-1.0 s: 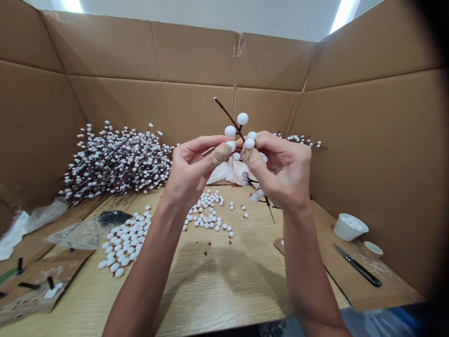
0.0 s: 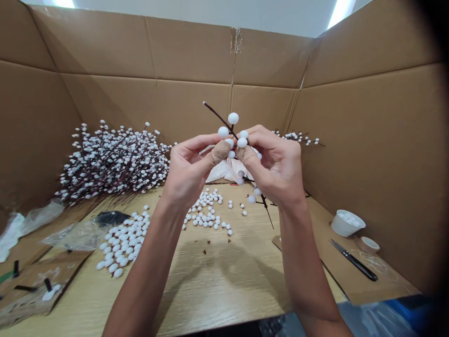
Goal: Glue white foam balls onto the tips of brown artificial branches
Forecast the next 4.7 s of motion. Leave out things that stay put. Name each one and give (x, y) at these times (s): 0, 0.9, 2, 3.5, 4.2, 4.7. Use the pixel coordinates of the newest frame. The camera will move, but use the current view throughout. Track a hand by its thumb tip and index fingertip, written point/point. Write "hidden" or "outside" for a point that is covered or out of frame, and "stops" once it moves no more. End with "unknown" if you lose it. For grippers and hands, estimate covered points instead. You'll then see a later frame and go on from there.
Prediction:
brown branch with white foam balls: (245, 164) (239, 182) (191, 191) (187, 201) (177, 209) (176, 213)
white foam ball: hidden hidden hidden (228, 130) (219, 145) (215, 147)
left hand: (235, 146)/(229, 140) (226, 155)/(227, 146) (206, 134)/(206, 139) (221, 156)/(222, 158) (218, 164)/(218, 168) (218, 161)/(218, 164)
right hand: (236, 149)/(234, 158) (245, 139)/(237, 131) (212, 157)/(211, 148) (233, 130)/(227, 122) (223, 145)/(220, 139) (218, 148)/(216, 141)

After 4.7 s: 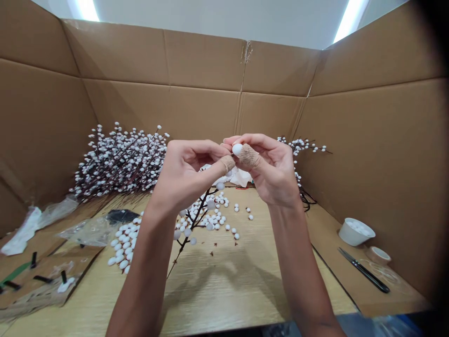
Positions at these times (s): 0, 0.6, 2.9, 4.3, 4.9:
brown branch with white foam balls: (200, 208) (207, 191) hidden hidden hidden
brown branch with white buds and bare tips: hidden hidden hidden (342, 127) (246, 179)
white foam ball: (238, 149) (231, 142) hidden hidden hidden
left hand: (239, 162)/(239, 165) (237, 155)/(235, 152) (172, 143)/(167, 154) (222, 151)/(212, 161) (246, 222)/(241, 231)
right hand: (241, 150)/(238, 144) (247, 144)/(231, 134) (165, 114)/(170, 114) (319, 138)/(320, 142) (241, 188)/(243, 191)

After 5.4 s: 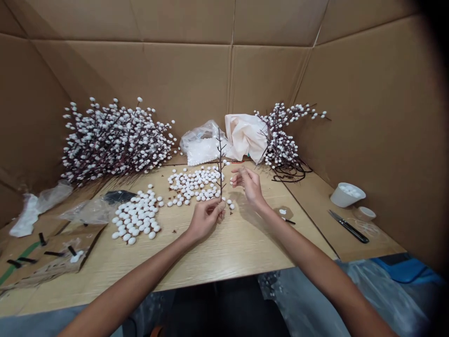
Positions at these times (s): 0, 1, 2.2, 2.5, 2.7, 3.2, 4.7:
left hand: (226, 203)/(225, 212) (224, 204)/(225, 206) (224, 205)/(226, 205) (223, 205)/(225, 204) stops
right hand: (240, 165)/(234, 173) (229, 179)/(228, 178) (220, 190)/(221, 189) (222, 191)/(218, 188) (222, 191)/(218, 188) (222, 193)/(218, 190) (290, 220)/(292, 220)

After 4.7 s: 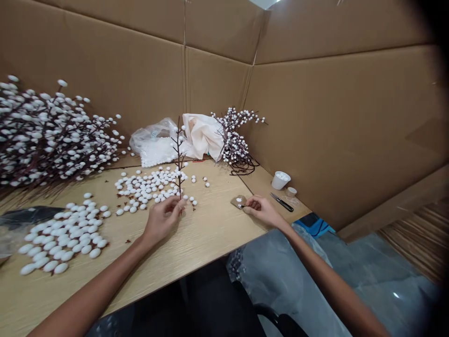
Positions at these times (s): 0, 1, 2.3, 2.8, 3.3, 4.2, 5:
brown branch with white buds and bare tips: (179, 162) (167, 163) (170, 162) (182, 162) (186, 163) (186, 163) (190, 165)
short black glue applicator stick: (245, 207) (197, 171) (187, 169) (197, 160) (194, 163) (195, 162) (210, 152)
left hand: (184, 203)/(184, 202) (181, 204)/(181, 204) (181, 203)/(181, 205) (185, 207)/(188, 210) (188, 208)/(189, 211) (187, 208)/(189, 211) (189, 210)/(191, 215)
right hand: (244, 209)/(246, 208) (202, 172)/(203, 174) (197, 170)/(196, 170) (205, 161)/(204, 162) (202, 164)/(200, 163) (204, 164)/(202, 162) (219, 155)/(217, 151)

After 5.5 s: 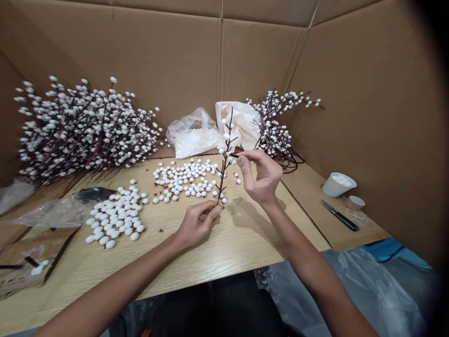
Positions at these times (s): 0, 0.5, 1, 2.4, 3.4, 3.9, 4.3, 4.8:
brown branch with white buds and bare tips: (226, 159) (226, 159) (225, 159) (230, 158) (230, 160) (229, 159) (244, 168) (250, 171)
short black glue applicator stick: (234, 155) (231, 159) (231, 158) (251, 142) (250, 142) (264, 136) (304, 124) (304, 127)
right hand: (241, 161)/(238, 157) (238, 163)/(234, 160) (237, 164)/(234, 160) (257, 146)/(254, 144) (256, 145)/(253, 145) (270, 141)/(267, 141) (315, 130)/(307, 126) (314, 127)/(304, 128)

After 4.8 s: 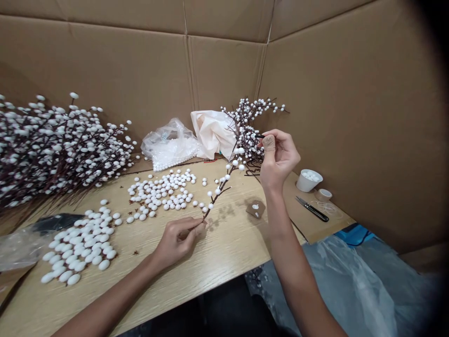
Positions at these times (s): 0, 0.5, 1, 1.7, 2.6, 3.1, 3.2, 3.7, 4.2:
short black glue applicator stick: (262, 136) (259, 136) (254, 138) (254, 137) (253, 138) (253, 138) (253, 138) (254, 138) (257, 135)
right hand: (270, 136)/(263, 137) (266, 136)/(260, 138) (260, 137)/(257, 139) (260, 138)/(258, 137) (257, 140)/(257, 138) (258, 139)/(258, 137) (259, 139)/(257, 138) (260, 139)/(259, 137) (263, 136)/(262, 135)

